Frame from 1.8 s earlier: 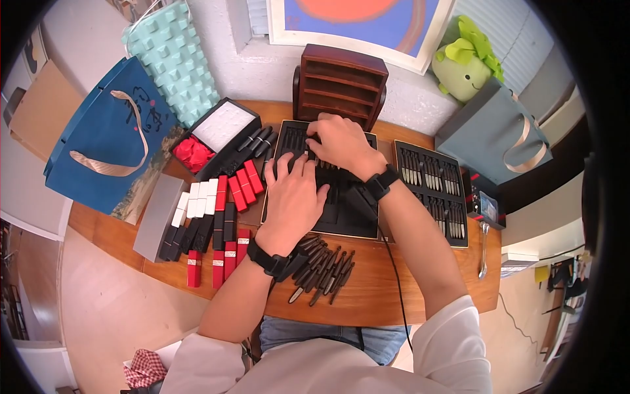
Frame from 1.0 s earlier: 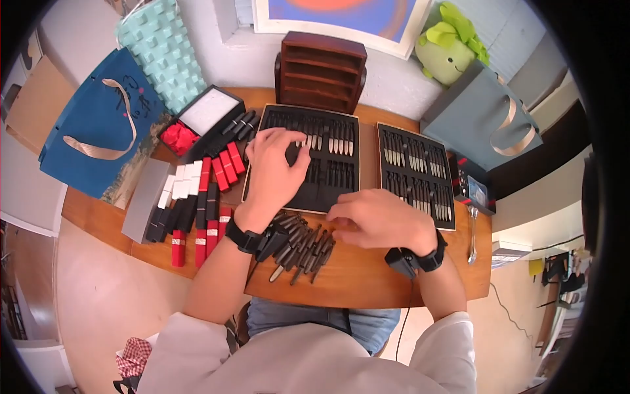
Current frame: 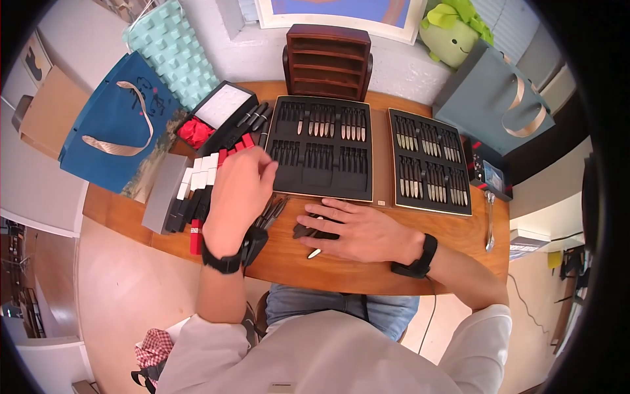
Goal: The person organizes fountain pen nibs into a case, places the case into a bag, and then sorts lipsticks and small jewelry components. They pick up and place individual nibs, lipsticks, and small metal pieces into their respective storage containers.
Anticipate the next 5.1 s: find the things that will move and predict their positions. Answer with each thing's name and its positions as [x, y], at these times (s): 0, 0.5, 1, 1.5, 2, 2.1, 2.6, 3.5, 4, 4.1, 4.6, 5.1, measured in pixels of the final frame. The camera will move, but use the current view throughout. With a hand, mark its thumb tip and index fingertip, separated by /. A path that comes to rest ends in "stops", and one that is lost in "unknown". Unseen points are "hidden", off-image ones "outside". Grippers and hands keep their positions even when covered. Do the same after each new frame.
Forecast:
pile of dark pen nibs: [315, 229] [336, 225] [340, 226] stops
dark pen nib with metal tip: hidden hidden hidden [380, 238] [394, 181] [391, 177] [388, 167] [298, 111] [293, 115] [293, 114] [294, 118] [299, 119]
left hand: [273, 165]/[266, 165] [276, 221]/[270, 208] [309, 231]/[304, 216] [348, 198]/[341, 190] [374, 174]/[377, 172] [367, 166]/[373, 167] [358, 158]/[367, 167] [281, 127]/[280, 121] [302, 141]/[300, 132] [303, 141]/[300, 132] [301, 138]/[298, 134] [313, 142]/[314, 134]
right hand: [328, 252]/[306, 237] [369, 255]/[353, 238] [386, 246]/[374, 239] [396, 241]/[386, 232] [390, 193]/[388, 181] [387, 184]/[386, 171] [409, 171]/[405, 155] [306, 98]/[305, 92] [297, 105]/[298, 100] [298, 106]/[298, 101] [301, 111]/[301, 110] [389, 213]/[378, 202]

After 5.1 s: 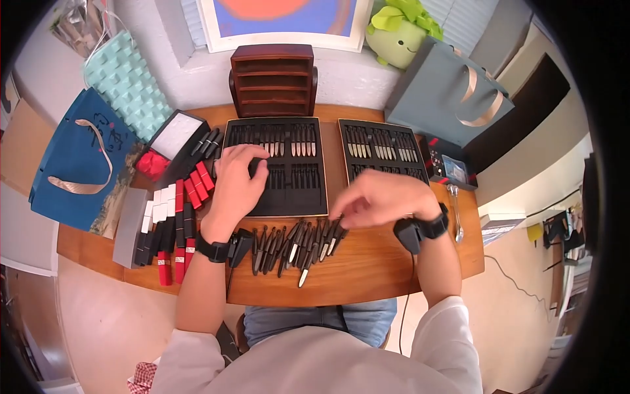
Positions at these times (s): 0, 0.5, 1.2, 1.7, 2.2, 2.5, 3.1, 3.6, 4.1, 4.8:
dark pen nib with metal tip: [337, 237] [358, 216] [331, 182] [333, 182] [329, 181] [329, 180] [249, 136] [239, 138] [238, 142] hidden
left hand: [262, 164]/[263, 156] [314, 193]/[320, 188] [305, 188]/[319, 179] [307, 190]/[322, 182] [301, 182]/[317, 179] [299, 179]/[315, 177] [222, 151]/[224, 141] [250, 169]/[245, 154] [249, 171]/[247, 158] [250, 162]/[248, 149]
right hand: [344, 224]/[332, 215] [360, 221]/[357, 213] [355, 185]/[349, 172] [356, 182]/[349, 169] [356, 185]/[347, 168] [354, 185]/[346, 170] [255, 114]/[255, 115] [242, 126]/[243, 123] [244, 132]/[246, 130] [302, 178]/[299, 177]

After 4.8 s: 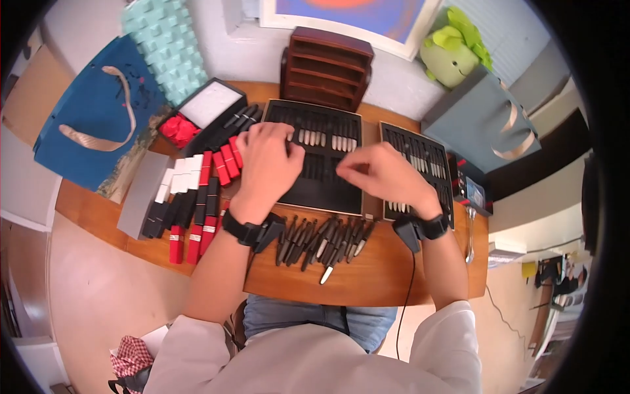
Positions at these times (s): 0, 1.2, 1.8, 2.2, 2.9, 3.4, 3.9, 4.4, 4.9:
dark pen nib with metal tip: [364, 238] [375, 190] [377, 187] [377, 182] [277, 119] [274, 121] [275, 122] [279, 124] [284, 125]
left hand: [293, 146]/[292, 133] [355, 187]/[360, 181] [354, 188]/[361, 180] [354, 182]/[359, 178] [274, 150]/[277, 139] [285, 153]/[277, 137] [286, 151]/[280, 135] [286, 148]/[281, 130] [342, 168]/[342, 165]
right hand: [348, 174]/[344, 172] [397, 200]/[398, 190] [401, 194]/[400, 184] [398, 188]/[394, 179] [278, 102]/[283, 104] [278, 105]/[283, 104] [285, 120]/[285, 116] [317, 142]/[310, 134] [375, 240]/[367, 228]

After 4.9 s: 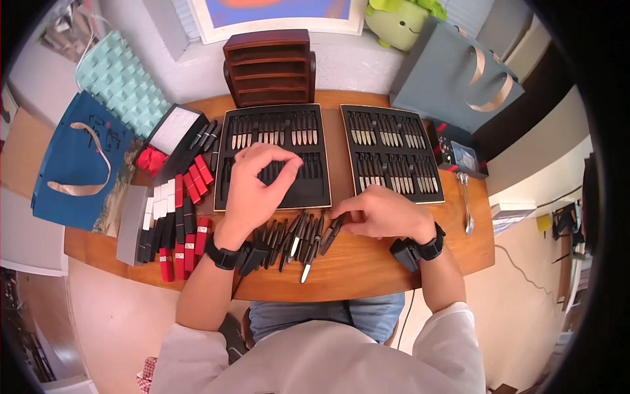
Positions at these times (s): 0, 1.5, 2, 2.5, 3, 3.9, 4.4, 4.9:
dark pen nib with metal tip: [333, 232] [328, 195] [329, 191] [329, 184] [274, 131] [225, 136] stops
dark pen nib with metal tip: [326, 236] [336, 210] [339, 211] [336, 208] [333, 208] [333, 208] [333, 208] [352, 212]
left hand: [292, 164]/[292, 161] [318, 202]/[327, 192] [314, 192]/[322, 180] [305, 174]/[317, 169] [262, 147]/[262, 146] [243, 159]/[230, 141] [242, 156]/[233, 139] [317, 191]/[321, 185]
right hand: [349, 230]/[339, 218] [350, 208]/[345, 202] [349, 216]/[341, 205] [349, 201]/[341, 193] [288, 118]/[283, 118] [229, 122]/[230, 115] [251, 130]/[254, 129] [340, 202]/[351, 194]

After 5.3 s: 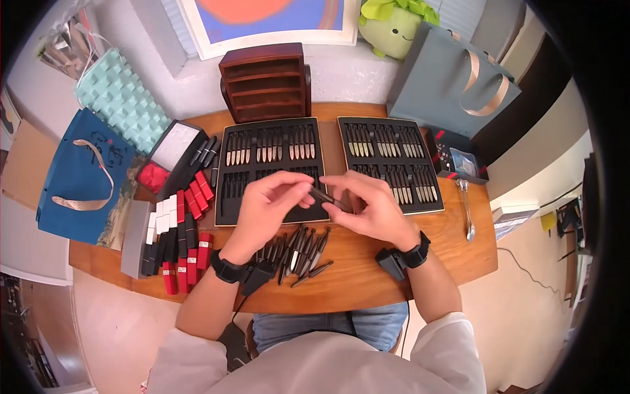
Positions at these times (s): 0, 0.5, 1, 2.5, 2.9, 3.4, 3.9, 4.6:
dark pen nib with metal tip: [328, 199] [319, 178] [278, 170] [220, 199] [225, 200] stops
dark pen nib with metal tip: hidden hidden hidden hidden hidden [314, 253] [332, 227] [329, 187]
left hand: [304, 187]/[310, 180] [285, 173]/[296, 178] [269, 169]/[272, 166] [226, 188]/[215, 174] [226, 188]/[215, 180] [248, 173]/[241, 174] [322, 221]/[322, 217] [304, 195]/[310, 181]
right hand: [331, 206]/[327, 189] [348, 172]/[337, 168] [295, 182]/[289, 169] [238, 218]/[233, 208] [246, 226]/[232, 215] [322, 234]/[308, 226] [350, 229]/[345, 221] [360, 190]/[351, 180]

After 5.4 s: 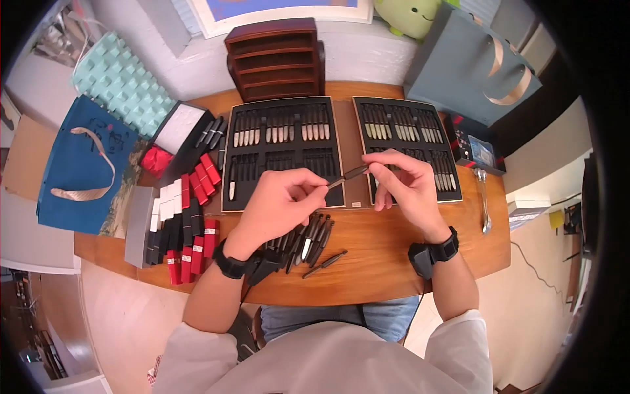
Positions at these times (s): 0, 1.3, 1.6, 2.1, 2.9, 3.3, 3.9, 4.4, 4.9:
dark pen nib with metal tip: [348, 176] [237, 179] stops
dark pen nib with metal tip: [326, 263] [326, 263] [326, 263] [326, 263] [350, 188] [352, 195] [346, 210] [347, 187] [344, 188]
left hand: [323, 192]/[326, 190] [237, 191]/[218, 184] [237, 193]/[218, 186] [242, 179]/[222, 181] [331, 191]/[340, 186] [330, 191]/[338, 187] [332, 202]/[331, 197] [322, 186]/[333, 182] [332, 199]/[343, 208]
right hand: [377, 165]/[363, 159] [241, 154]/[239, 152] [248, 178]/[244, 173] [315, 224]/[309, 218] [375, 176]/[369, 169] [378, 170]/[370, 166] [367, 207]/[360, 198] [366, 194]/[363, 182] [365, 174]/[354, 171]

